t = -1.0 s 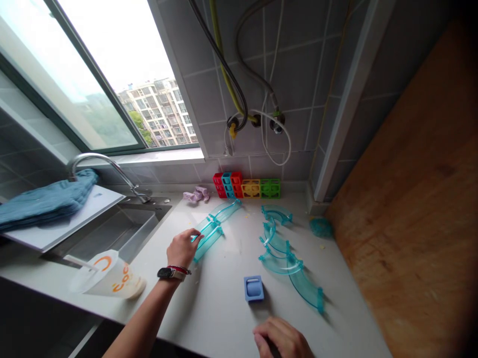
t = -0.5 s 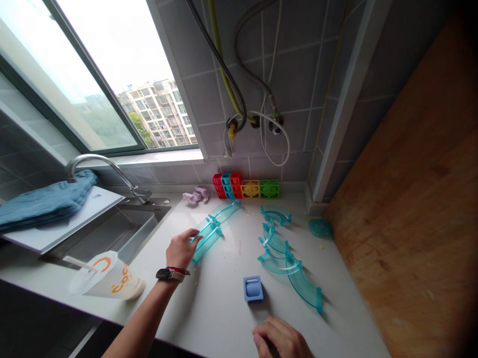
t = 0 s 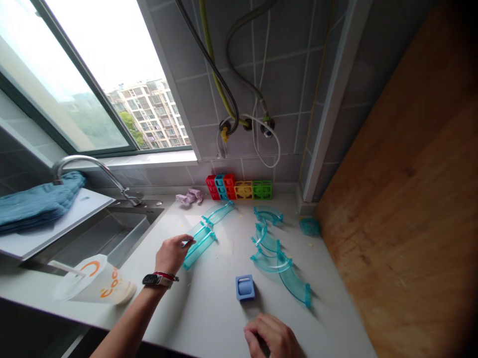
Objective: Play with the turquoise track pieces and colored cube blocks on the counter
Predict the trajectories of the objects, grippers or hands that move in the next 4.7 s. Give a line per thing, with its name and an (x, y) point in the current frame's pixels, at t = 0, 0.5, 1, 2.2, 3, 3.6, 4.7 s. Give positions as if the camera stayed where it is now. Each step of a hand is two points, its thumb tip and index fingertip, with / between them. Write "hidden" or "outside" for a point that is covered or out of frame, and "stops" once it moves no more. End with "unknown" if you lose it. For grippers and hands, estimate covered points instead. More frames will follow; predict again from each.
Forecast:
bunch of straight turquoise tracks: (198, 245) (196, 246) (195, 245) (189, 258) (183, 262) (219, 234) (313, 258)
wide curved turquoise track: (294, 283) (294, 283) (294, 283) (283, 266) (258, 243) (257, 247) (257, 247)
left hand: (193, 242)/(191, 242) (193, 244)/(188, 245) (195, 241)/(191, 243) (188, 256)/(188, 256) (183, 261)/(183, 261) (222, 233)/(221, 234) (309, 253)/(311, 249)
right hand: (251, 332)/(247, 341) (251, 335)/(247, 342) (251, 336)/(248, 343) (278, 274)/(279, 249) (252, 251)/(249, 235) (291, 278)/(285, 262) (312, 323)/(311, 325)

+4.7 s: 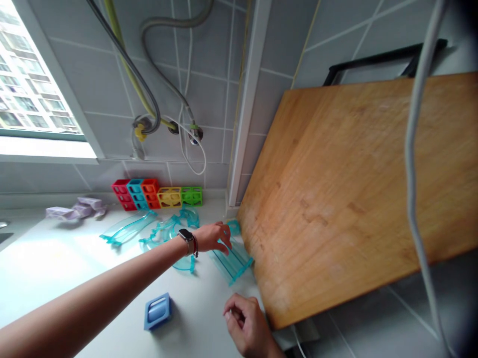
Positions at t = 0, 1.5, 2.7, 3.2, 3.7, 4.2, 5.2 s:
bunch of straight turquoise tracks: (232, 259) (240, 267) stops
wide curved turquoise track: (184, 264) (184, 264) (184, 264) (186, 260) (190, 257) (190, 249) (183, 260)
wide curved turquoise track: (193, 276) (193, 276) hidden (164, 253) (142, 253) (140, 266) (150, 273)
left hand: (229, 255)/(231, 251) (239, 253)/(237, 253) (153, 260)/(159, 251) (152, 264)/(161, 243) (140, 261)/(143, 244) (118, 245)/(143, 248) (138, 248)/(153, 261)
right hand: (225, 321)/(225, 323) (224, 316)/(223, 322) (170, 273)/(168, 272) (174, 267)/(176, 251) (176, 265)/(181, 253) (183, 252)/(186, 247) (170, 269)/(168, 260)

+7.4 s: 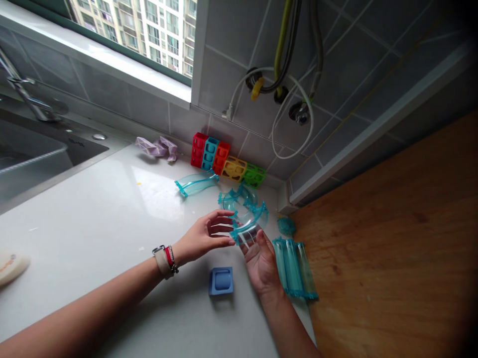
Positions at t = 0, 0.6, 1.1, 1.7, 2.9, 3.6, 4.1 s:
wide curved turquoise track: (252, 224) (249, 228) (246, 232) (247, 235) (250, 239) (249, 238) (234, 238)
wide curved turquoise track: (249, 228) (247, 232) (244, 236) (245, 239) (248, 244) (247, 242) (232, 241)
left hand: (235, 243)/(235, 216) (229, 243)/(236, 217) (234, 255)/(240, 224) (235, 256)/(243, 227) (236, 262)/(243, 226) (236, 258)/(242, 226) (215, 237)/(234, 220)
right hand: (261, 229)/(251, 220) (264, 228)/(249, 220) (254, 230)/(245, 222) (254, 231)/(247, 221) (264, 229)/(263, 216) (256, 231)/(262, 218) (249, 233)/(256, 224)

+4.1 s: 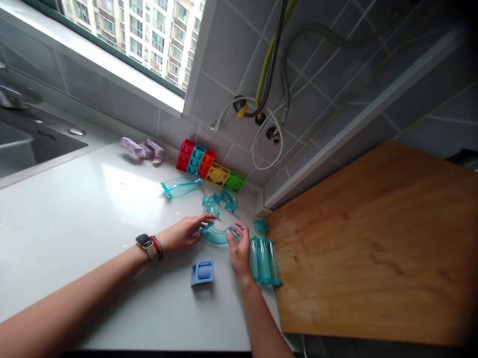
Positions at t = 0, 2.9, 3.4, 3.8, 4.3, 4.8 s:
wide curved turquoise track: (216, 236) (248, 261) stops
wide curved turquoise track: (214, 239) (248, 264) stops
arched turquoise track: (211, 207) (204, 214) (200, 209) (213, 214) (208, 223) (216, 226)
arched turquoise track: (214, 200) hidden (206, 198) (214, 201) (209, 210) (213, 215)
left hand: (199, 236)/(217, 220) (207, 201)/(202, 195) (206, 199)/(201, 194) (214, 209)/(209, 200) (210, 218)/(211, 211) (215, 222)/(212, 217)

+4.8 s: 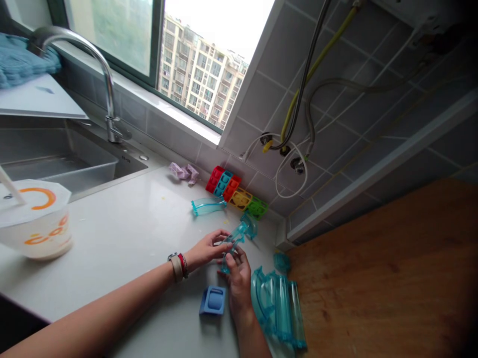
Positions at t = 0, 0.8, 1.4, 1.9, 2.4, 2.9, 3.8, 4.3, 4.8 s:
arched turquoise track: (235, 249) (244, 252) (245, 253) (247, 252) (247, 252) (248, 251) (249, 253) (245, 256) (239, 264)
arched turquoise track: (233, 237) (226, 225) (226, 225) (231, 230) (233, 230) (233, 231) (231, 235) (231, 244) (220, 244)
left hand: (234, 245)/(232, 240) (223, 225)/(229, 231) (220, 223)/(231, 230) (229, 231)/(232, 232) (231, 238)/(231, 233) (232, 245)/(234, 234) (231, 236)/(228, 239) (236, 258)/(239, 241) (219, 251)/(228, 243)
right hand: (231, 254)/(233, 245) (246, 253)/(240, 247) (243, 254)/(242, 245) (244, 252)/(248, 243) (245, 252)/(248, 244) (249, 252)/(248, 248) (244, 253)/(251, 242) (253, 251)/(248, 242) (246, 251)/(232, 250)

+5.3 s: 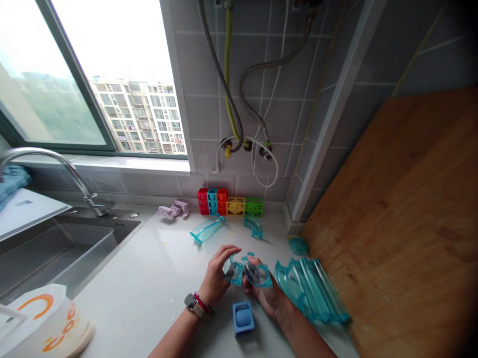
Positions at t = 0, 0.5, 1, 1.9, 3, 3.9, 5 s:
arched turquoise track: (256, 273) (258, 273) (259, 275) (259, 273) (249, 244) (255, 250) (258, 261)
arched turquoise track: (233, 271) (236, 271) (241, 277) (245, 275) (225, 246) (226, 249) (232, 253)
left hand: (238, 269)/(244, 254) (239, 269)/(246, 254) (238, 272)/(250, 256) (237, 273)/(250, 260) (243, 262)/(239, 253) (246, 272)/(240, 256) (225, 246)/(237, 274)
right hand: (254, 254)/(245, 272) (251, 256)/(243, 278) (250, 259)/(244, 271) (250, 255)/(243, 275) (252, 255)/(247, 246) (255, 257)/(253, 245) (258, 252)/(256, 253)

